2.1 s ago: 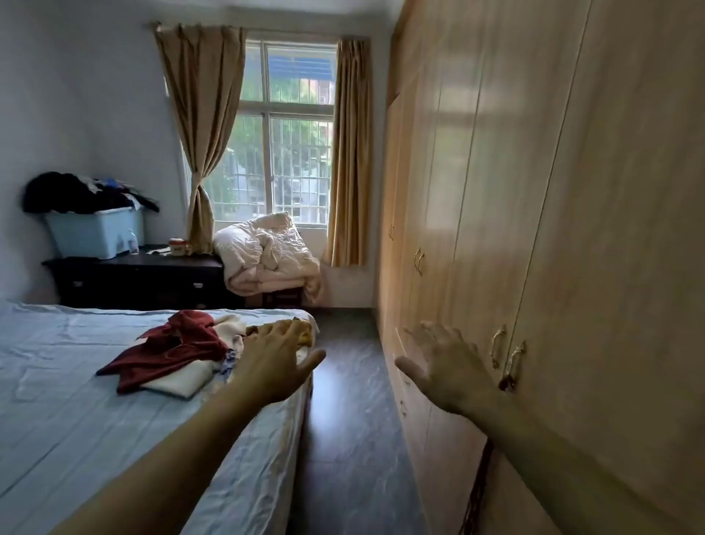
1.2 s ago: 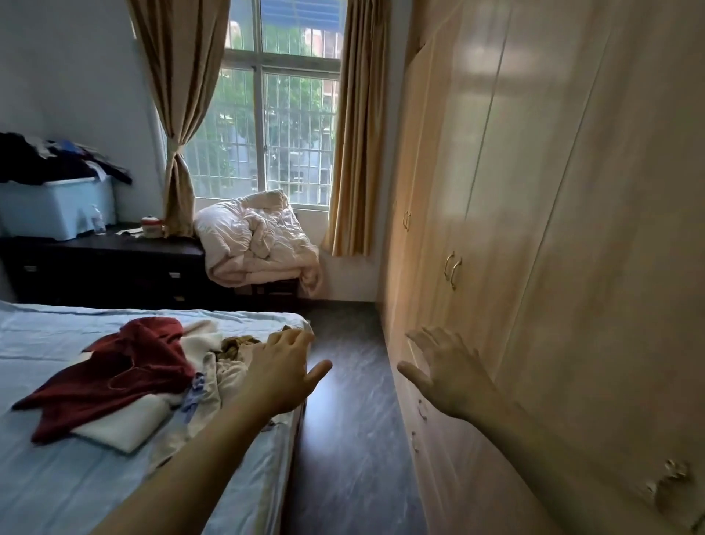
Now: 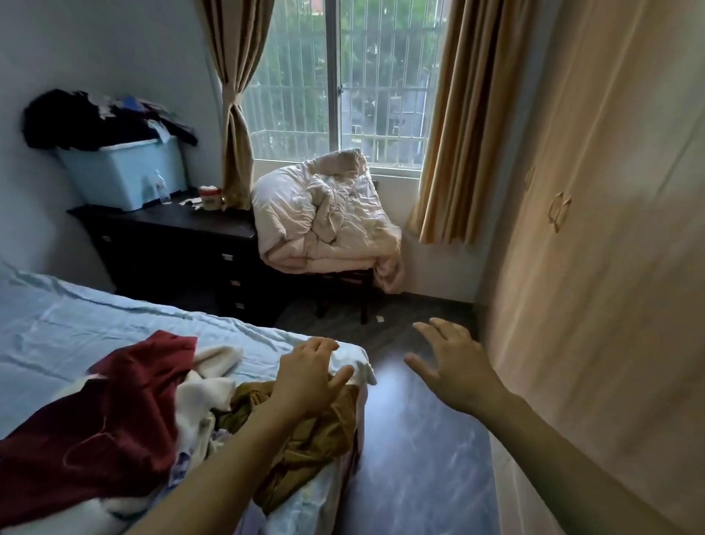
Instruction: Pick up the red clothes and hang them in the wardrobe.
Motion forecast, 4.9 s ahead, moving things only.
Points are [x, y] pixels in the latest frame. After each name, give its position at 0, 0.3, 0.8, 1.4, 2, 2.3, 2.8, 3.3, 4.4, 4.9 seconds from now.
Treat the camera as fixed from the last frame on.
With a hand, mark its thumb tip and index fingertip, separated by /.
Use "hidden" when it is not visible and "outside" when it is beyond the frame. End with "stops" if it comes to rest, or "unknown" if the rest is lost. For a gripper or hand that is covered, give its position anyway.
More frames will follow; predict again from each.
red jacket with black dashes on an orange hanger: [99, 425] [99, 425] [99, 425] [99, 425] [99, 425] [99, 425] [99, 425] [99, 425] [133, 416] [138, 419]
left hand: [351, 364]/[338, 342] [342, 303]/[330, 292] [340, 263]/[327, 259] [298, 241]/[284, 244] [242, 260]/[231, 266] [219, 268]/[208, 276] [199, 276]/[188, 288] [165, 320]/[156, 335] [149, 432]/[140, 447] [162, 434]/[149, 439]
right hand: [405, 353]/[415, 321] [376, 286]/[384, 265] [373, 245]/[372, 233] [322, 222]/[313, 214] [255, 237]/[239, 235] [219, 244]/[202, 246] [184, 258]/[166, 265] [143, 292]/[118, 300] [136, 382]/[111, 398] [131, 389]/[123, 397]

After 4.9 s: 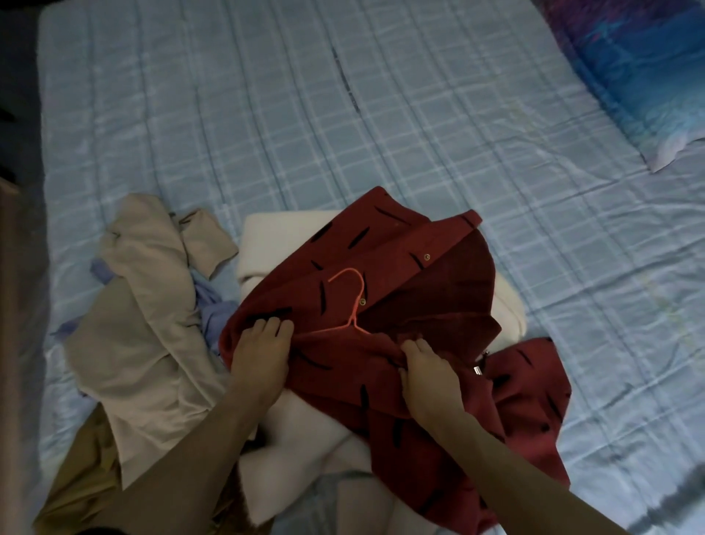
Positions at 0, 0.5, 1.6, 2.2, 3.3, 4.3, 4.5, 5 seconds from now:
left hand: [272, 362]/[282, 345] [273, 330]/[285, 315] unknown
right hand: [401, 366]/[399, 350] [437, 348]/[439, 344] unknown

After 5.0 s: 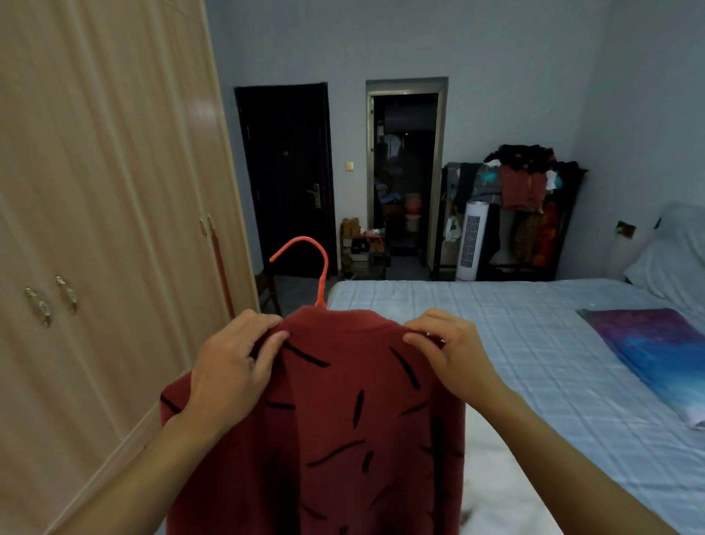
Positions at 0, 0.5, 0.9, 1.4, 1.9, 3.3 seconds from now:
red jacket with black dashes on an orange hanger: [336, 425] [324, 437] [325, 448] [304, 450] [173, 467] outside
left hand: [283, 331]/[284, 323] [276, 346]/[278, 343] [282, 351]/[286, 348] [257, 356]/[259, 345] [88, 381]/[90, 363] unknown
right hand: [407, 334]/[401, 330] [400, 327]/[395, 330] [367, 332]/[357, 336] [358, 339]/[355, 340] [223, 342]/[228, 340] outside

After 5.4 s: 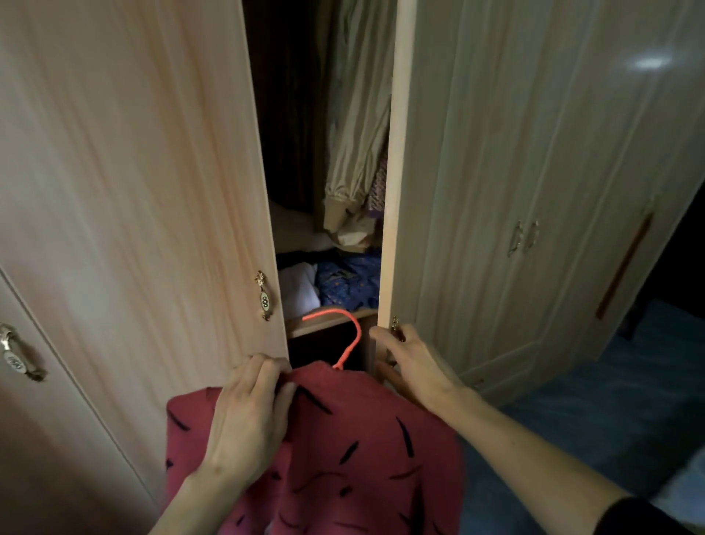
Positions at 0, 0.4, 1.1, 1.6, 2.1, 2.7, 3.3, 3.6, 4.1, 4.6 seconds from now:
red jacket with black dashes on an orange hanger: [336, 458] [435, 517] [497, 527] [438, 478] [364, 376] [335, 325] [362, 320] [372, 347] [352, 476] outside
wooden wardrobe door, right-hinged: [399, 210] [492, 201] [532, 176] stops
wooden wardrobe door, left-hinged: [143, 210] [143, 210] [143, 210] [143, 210] [143, 210] [143, 210] [160, 140] [142, 136] [28, 180] outside
left hand: [290, 383]/[290, 375] [370, 418]/[366, 404] [433, 411]/[425, 397] [380, 380]/[370, 369] [328, 284]/[328, 276] [296, 236]/[297, 196] [287, 243]/[289, 217] [294, 263]/[299, 235] [220, 360]/[223, 325] outside
right hand: [377, 360]/[368, 331] [503, 384]/[493, 339] [558, 397]/[554, 346] [492, 391]/[493, 381] [426, 318]/[431, 314] [397, 286]/[401, 281] [409, 270]/[411, 266] [412, 282]/[415, 276] [411, 342]/[414, 336] [257, 416]/[267, 402]

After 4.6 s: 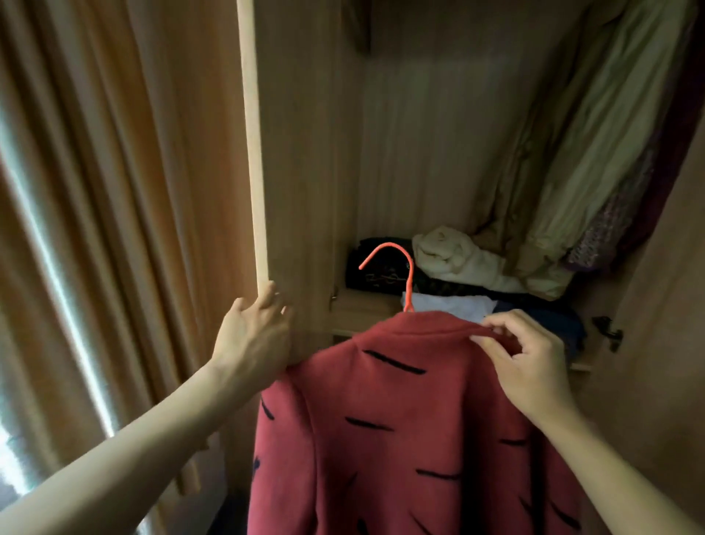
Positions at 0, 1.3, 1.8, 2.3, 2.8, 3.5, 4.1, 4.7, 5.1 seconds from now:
red jacket with black dashes on an orange hanger: [408, 430] [438, 392] [513, 301] [521, 210] [488, 139] [525, 84] [547, 43] [569, 70] [563, 83]
wooden wardrobe door, left-hinged: [292, 199] [284, 171] [284, 171] [284, 171] hidden hidden hidden hidden hidden
left hand: [282, 335]/[283, 320] [374, 332]/[377, 323] [453, 255]/[455, 254] [473, 146]/[472, 144] [452, 81]/[454, 76] [495, 33]/[498, 28] outside [541, 17]/[542, 15] [554, 48]/[546, 23]
right hand: [475, 337]/[482, 333] [499, 324]/[516, 321] [569, 267]/[582, 266] [585, 161]/[592, 153] [552, 74]/[552, 69] [585, 13]/[585, 8] outside outside [572, 54]/[594, 7]

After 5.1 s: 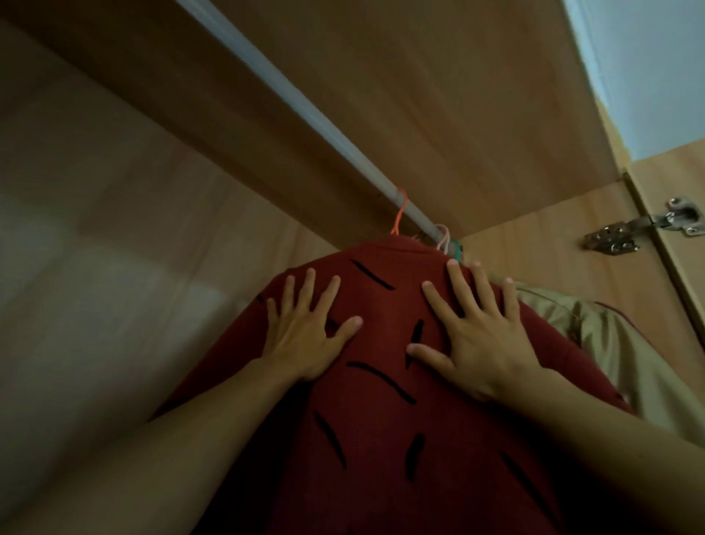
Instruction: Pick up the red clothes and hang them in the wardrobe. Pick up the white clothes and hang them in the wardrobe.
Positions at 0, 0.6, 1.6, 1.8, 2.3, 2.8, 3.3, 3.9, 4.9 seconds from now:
red jacket with black dashes on an orange hanger: [386, 397] [438, 438] outside outside outside outside hidden hidden hidden
left hand: [357, 320]/[334, 275] [416, 371]/[383, 320] [358, 501]/[332, 420] [350, 525]/[322, 438] outside/[424, 480] unknown
right hand: [410, 342]/[427, 278] [452, 380]/[471, 314] outside/[501, 422] outside/[508, 451] outside unknown

